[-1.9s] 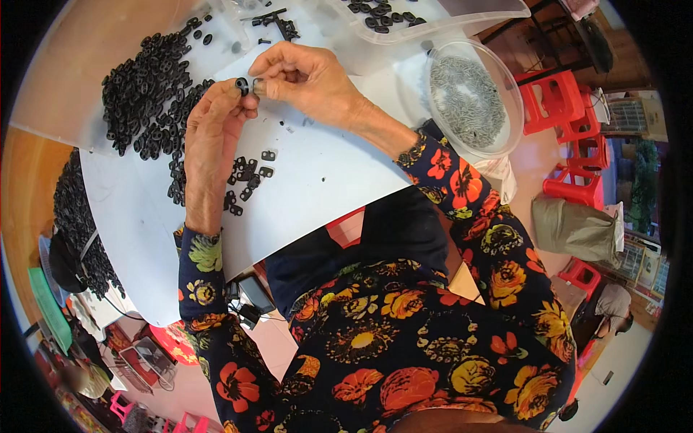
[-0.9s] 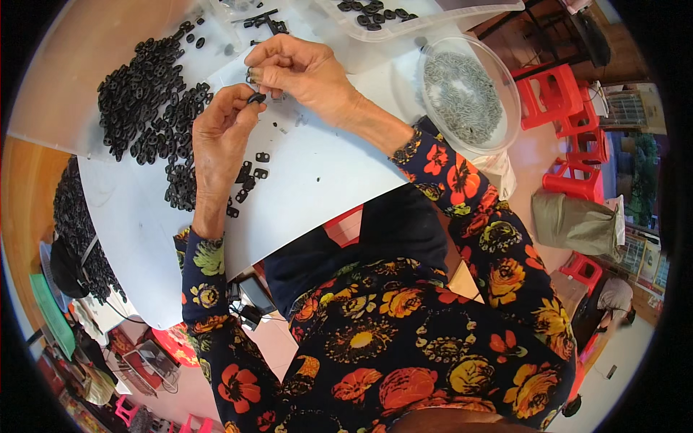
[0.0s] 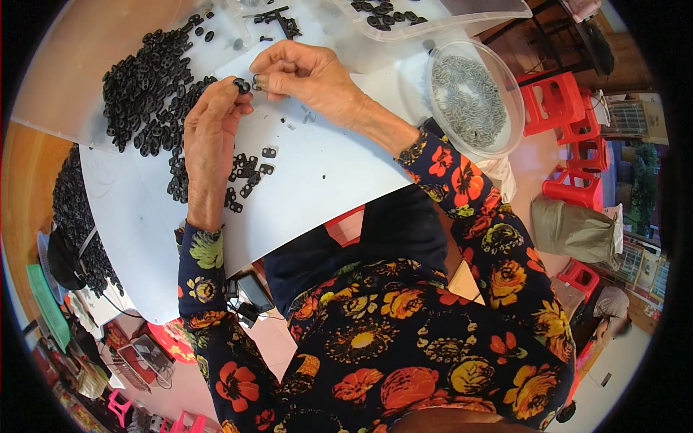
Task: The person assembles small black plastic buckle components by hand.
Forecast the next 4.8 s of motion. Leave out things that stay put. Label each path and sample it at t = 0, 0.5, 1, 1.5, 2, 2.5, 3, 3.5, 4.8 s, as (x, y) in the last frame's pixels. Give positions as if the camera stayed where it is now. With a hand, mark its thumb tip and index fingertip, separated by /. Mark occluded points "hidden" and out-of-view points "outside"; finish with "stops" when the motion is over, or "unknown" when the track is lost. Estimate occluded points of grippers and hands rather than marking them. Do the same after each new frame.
black oval buckle shell: (241, 86) (248, 86) (241, 82) (241, 82) (247, 83) (246, 82) (247, 84) (254, 91) (260, 96)
small black buckle insert: (257, 82) (259, 80) (253, 89) (255, 86) (253, 93) (253, 92) (249, 95) (257, 97) (261, 99)
left hand: (227, 90)/(239, 80) (239, 95)/(245, 84) (234, 90)/(251, 98) (233, 87)/(250, 98) (242, 87)/(255, 94) (238, 86)/(251, 98) (237, 88)/(250, 96) (241, 92)/(253, 100) (247, 94)/(260, 109)
right hand: (267, 78)/(253, 71) (266, 74)/(257, 70) (262, 89)/(258, 80) (264, 86)/(261, 78) (261, 90)/(259, 81) (260, 91)/(262, 84) (256, 99)/(245, 78) (257, 111)/(250, 82) (262, 110)/(258, 95)

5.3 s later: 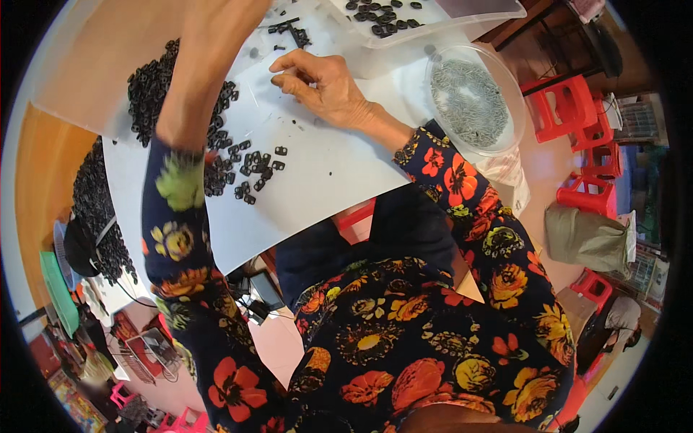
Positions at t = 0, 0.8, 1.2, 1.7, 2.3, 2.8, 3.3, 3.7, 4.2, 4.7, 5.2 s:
small black buckle insert: hidden (287, 145) (279, 131) (264, 120) (262, 119) (253, 116) (258, 117) stops
left hand: outside (212, 101)/(234, 114) (240, 108)/(254, 124) (252, 112)/(274, 120) (255, 119)/(264, 127) (248, 119)/(255, 124) (252, 121)/(261, 129) (253, 121)/(263, 130) (257, 121)/(269, 128) (266, 128)/(275, 135) (254, 121)/(267, 130)
right hand: (280, 84)/(279, 70) (291, 148)/(293, 136) (293, 132)/(293, 127) (278, 123)/(272, 116) (301, 81)/(300, 81) (312, 85)/(306, 86) (317, 84)/(315, 81) (300, 83)/(295, 81) (277, 104)/(268, 102) (270, 108)/(262, 108) (266, 109)/(259, 108)

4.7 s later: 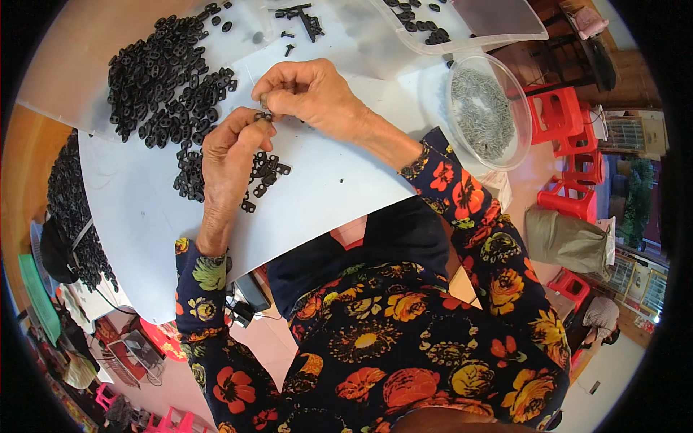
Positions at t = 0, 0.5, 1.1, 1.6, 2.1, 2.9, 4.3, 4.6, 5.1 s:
small black buckle insert: (264, 117) (259, 114) (263, 117) (261, 110) (262, 108) (268, 85) hidden hidden (264, 97)
left hand: (263, 126)/(271, 133) (249, 117)/(263, 127) (253, 120)/(260, 135) (254, 115)/(259, 121) (256, 113)/(262, 117) (221, 80)/(226, 74) (257, 88)/(262, 81) (256, 87)/(264, 87) (253, 88)/(257, 77)
right hand: (269, 103)/(259, 102) (264, 104)/(256, 102) (271, 111)/(264, 103) (268, 105)/(263, 103) (266, 92)/(269, 95) (270, 82)/(273, 85) (279, 65)/(271, 73) (277, 69)/(267, 72) (274, 79)/(262, 72)

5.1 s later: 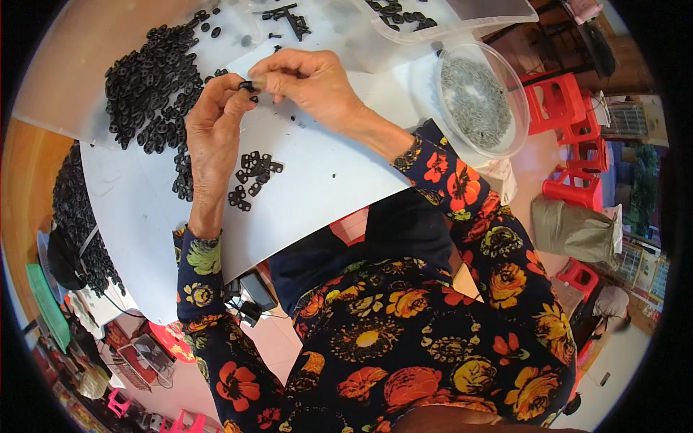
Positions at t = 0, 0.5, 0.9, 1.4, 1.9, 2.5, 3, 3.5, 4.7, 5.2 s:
black oval buckle shell: (246, 86) (242, 88) (240, 87) (245, 85) (246, 88) (252, 94) (258, 98) (262, 98) hidden hidden
left hand: (243, 91)/(247, 80) (231, 88)/(235, 75) (229, 88)/(235, 76) (226, 78)/(236, 72) (231, 85)/(247, 104) (238, 86)/(252, 107) (247, 88)/(254, 114) (250, 89)/(254, 115) (246, 102)/(244, 95) (254, 97)/(259, 94)
right hand: (263, 81)/(252, 75) (261, 90)/(253, 78) (259, 95)/(251, 78) (263, 89)/(254, 73) (254, 97)/(245, 80) (254, 114)/(252, 86) (259, 116)/(264, 96) (259, 115)/(268, 97) (281, 88)/(289, 83) (268, 89)/(263, 80)

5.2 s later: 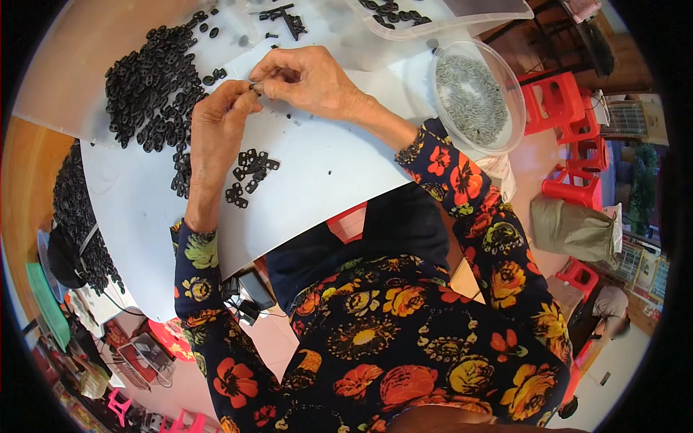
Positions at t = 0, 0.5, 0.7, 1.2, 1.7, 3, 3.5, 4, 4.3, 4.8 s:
left hand: (252, 95)/(256, 92) (250, 85)/(253, 78) (246, 84)/(250, 75) (247, 88)/(252, 86) (238, 88)/(246, 88) (245, 95)/(254, 91) (247, 96)/(251, 93) (254, 96)/(258, 96) (250, 97)/(254, 95) (243, 87)/(249, 85)
right hand: (265, 87)/(260, 78) (262, 80)/(261, 82) (267, 80)/(270, 85) (305, 119)/(300, 115) (306, 119)/(299, 115) (262, 79)/(253, 70) (259, 83)/(253, 74) (258, 85)/(261, 89) (256, 82)/(259, 84) (260, 81)/(264, 84)

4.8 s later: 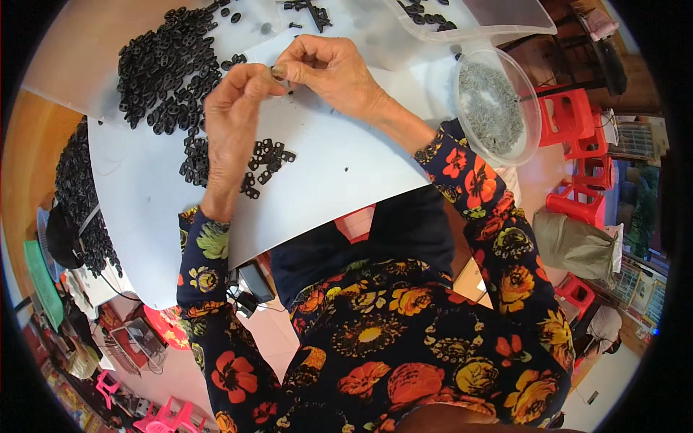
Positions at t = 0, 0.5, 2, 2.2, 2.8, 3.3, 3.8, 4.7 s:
small black buckle insert: (276, 73) (279, 78) (287, 66) (284, 68) (283, 67) (283, 68) (278, 78) (279, 87)
black oval buckle shell: hidden (235, 107) (278, 76) (274, 79) (275, 75) (273, 81) (267, 71) (272, 84)
left hand: (263, 74)/(268, 73) (233, 116)/(235, 102) (276, 88)/(277, 77) (273, 86)/(269, 69) (271, 83)/(281, 74) (256, 80)/(273, 88) (252, 76)/(268, 78) (260, 76)/(277, 71)
right hand: (280, 69)/(284, 72) (281, 78)/(283, 77) (292, 52)/(282, 61) (288, 57)/(281, 65) (288, 54)/(281, 63) (288, 60)/(281, 65) (285, 71)/(282, 67) (284, 76)/(270, 74)

